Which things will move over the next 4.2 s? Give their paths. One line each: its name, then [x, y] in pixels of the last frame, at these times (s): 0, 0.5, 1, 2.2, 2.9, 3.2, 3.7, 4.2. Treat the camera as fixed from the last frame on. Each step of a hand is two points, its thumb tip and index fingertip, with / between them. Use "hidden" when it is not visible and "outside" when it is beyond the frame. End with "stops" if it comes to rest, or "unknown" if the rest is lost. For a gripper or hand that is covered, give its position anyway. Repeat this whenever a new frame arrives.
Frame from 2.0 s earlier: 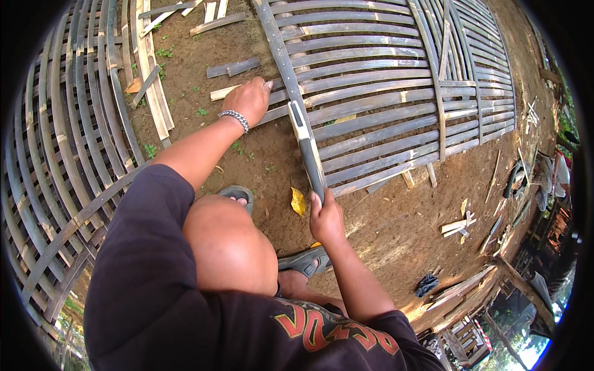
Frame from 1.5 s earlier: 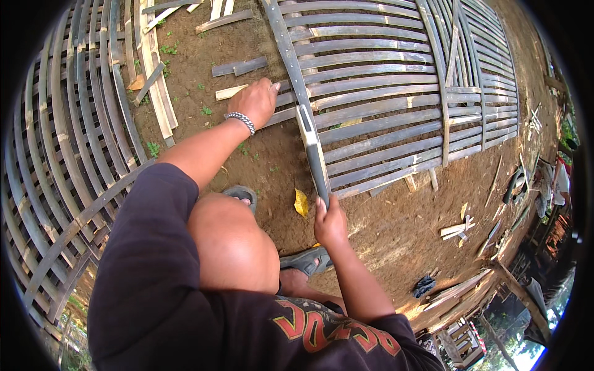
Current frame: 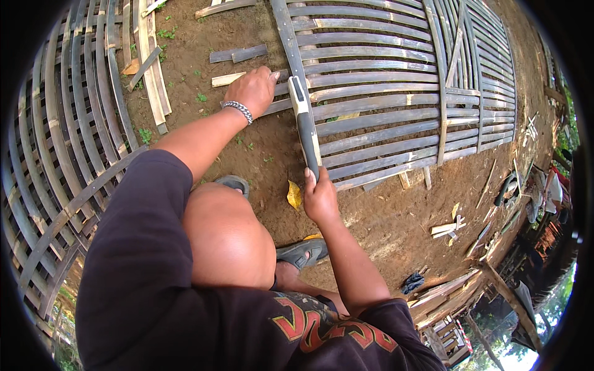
hand saw with grey and white handle: [299, 96] [313, 155] [317, 165] [314, 145] [313, 159] [311, 158] [324, 184] [311, 142]
short tan bamboo offcut: [278, 75] [278, 75] [274, 75] [276, 81] [277, 77] [270, 71] [271, 65] [274, 69]
left hand: [274, 76]/[262, 81] [274, 74]/[261, 79] [273, 75]/[260, 80] [276, 83]/[266, 85] [271, 80]/[261, 83] [268, 73]/[257, 75] [266, 68]/[257, 68] [266, 73]/[261, 69]
right hand: [309, 188]/[318, 183] [316, 219]/[324, 212] [319, 226]/[325, 223] [321, 206]/[324, 207] [319, 218]/[326, 217] [319, 234]/[326, 233] [327, 247]/[333, 245] [318, 211]/[325, 211]

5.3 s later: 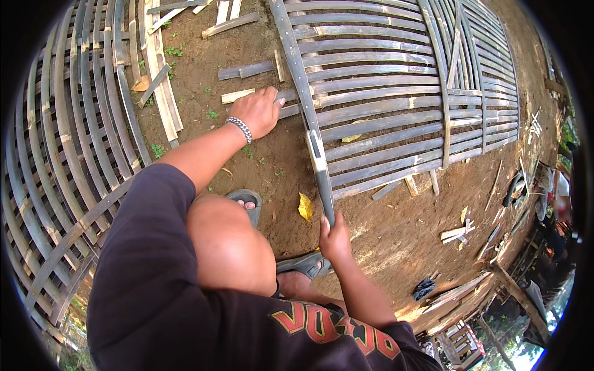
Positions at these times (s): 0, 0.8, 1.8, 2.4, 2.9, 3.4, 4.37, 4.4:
hand saw with grey and white handle: [316, 150] [325, 181] [310, 123] [327, 187] [312, 125] [323, 184] [316, 132] [313, 120]
right hand: [322, 219]/[332, 216] [325, 231]/[334, 230] [316, 204]/[325, 204] [324, 240]/[333, 237] [316, 211]/[326, 211] [319, 235]/[328, 234] [316, 211]/[325, 215] [316, 202]/[325, 206]

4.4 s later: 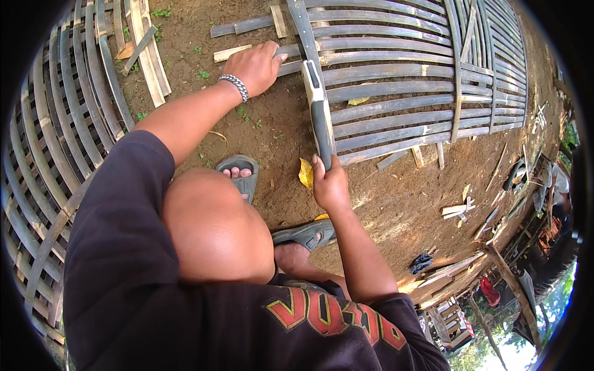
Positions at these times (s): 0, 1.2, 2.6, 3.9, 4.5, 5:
hand saw with grey and white handle: [314, 81] [319, 101] [325, 147] [316, 115] [316, 114] [317, 119]
grey bamboo offcut: [283, 52] [279, 46] [256, 41] stops
left hand: [281, 57]/[269, 53] [276, 56]/[265, 54] [282, 72]/[265, 74] stops
right hand: [316, 169]/[326, 173] [324, 184]/[333, 187] [320, 201]/[330, 201] [319, 194]/[329, 196] [316, 190]/[325, 193] [318, 195]/[327, 196]

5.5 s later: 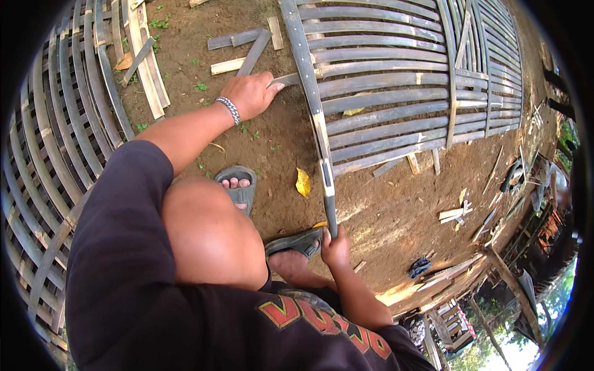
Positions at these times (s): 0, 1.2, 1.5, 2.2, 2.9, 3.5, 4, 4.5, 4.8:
hand saw with grey and white handle: [327, 177] [314, 115] [318, 143] [381, 143] [432, 181] [431, 171] [426, 162] [475, 161] [517, 178]
grey bamboo offcut: [280, 82] [281, 81] [279, 82] [252, 63] [254, 44] hidden hidden hidden hidden
bunch of bamboo scraps: [233, 42] [233, 42] [233, 42] [233, 42] [244, 40] [224, 53] [222, 59] [163, 95] [80, 148]
left hand: [279, 85]/[262, 87] [279, 87]/[263, 87] [280, 85]/[263, 83] [255, 56]/[234, 38] [250, 57]/[247, 41] [224, 71]/[229, 42] [219, 73]/[216, 61] [190, 73]/[191, 73] [104, 98]/[107, 92]
right hand: [319, 222]/[328, 223] [315, 194]/[325, 195] [316, 196]/[327, 199] [351, 196]/[353, 201] [384, 198]/[379, 205] [381, 191]/[375, 198] [378, 184]/[375, 191] [424, 171]/[417, 176] [478, 169]/[469, 170]

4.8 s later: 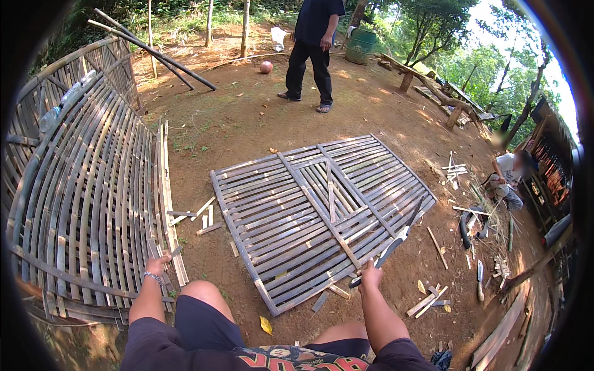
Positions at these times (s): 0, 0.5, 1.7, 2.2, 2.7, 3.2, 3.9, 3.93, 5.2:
hand saw with grey and white handle: [403, 234] [390, 250] [351, 260] [336, 254] [334, 256] [326, 251] [324, 248] stops
bunch of bamboo scraps: [164, 261] [186, 259] [213, 229] [207, 225] [204, 220] [208, 215] [212, 216] [212, 216] [187, 211]
left hand: [168, 257]/[168, 257] [198, 257]/[196, 255] [221, 240]/[215, 237] [213, 237]/[215, 233] [209, 229]/[202, 224] [217, 225]/[207, 220] [214, 226]/[213, 222] [214, 226]/[213, 222] [189, 224]/[186, 217]
right hand: [370, 259]/[367, 265] [366, 281]/[367, 284] [324, 301]/[327, 299] [313, 295]/[319, 293] [312, 295]/[315, 296] [309, 291]/[313, 292] [306, 288]/[310, 289] stops

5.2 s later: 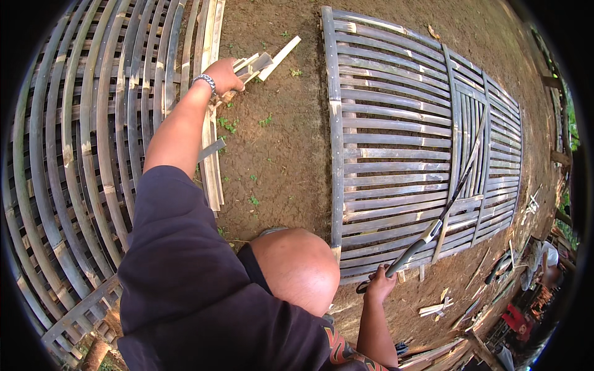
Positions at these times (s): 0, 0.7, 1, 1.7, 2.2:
hand saw with grey and white handle: [432, 231] [430, 225] [435, 223] [435, 238] [431, 243]
bunch of bamboo scraps: [244, 71] [211, 153] [212, 155] [291, 63] [290, 66]
long pale bamboo strip: [279, 58] [279, 58] [279, 58] [299, 53] [307, 62]
left hand: [242, 88]/[240, 72] [206, 167]/[204, 151] [206, 170]/[203, 151] [290, 79]/[279, 66] [286, 85]/[274, 73]

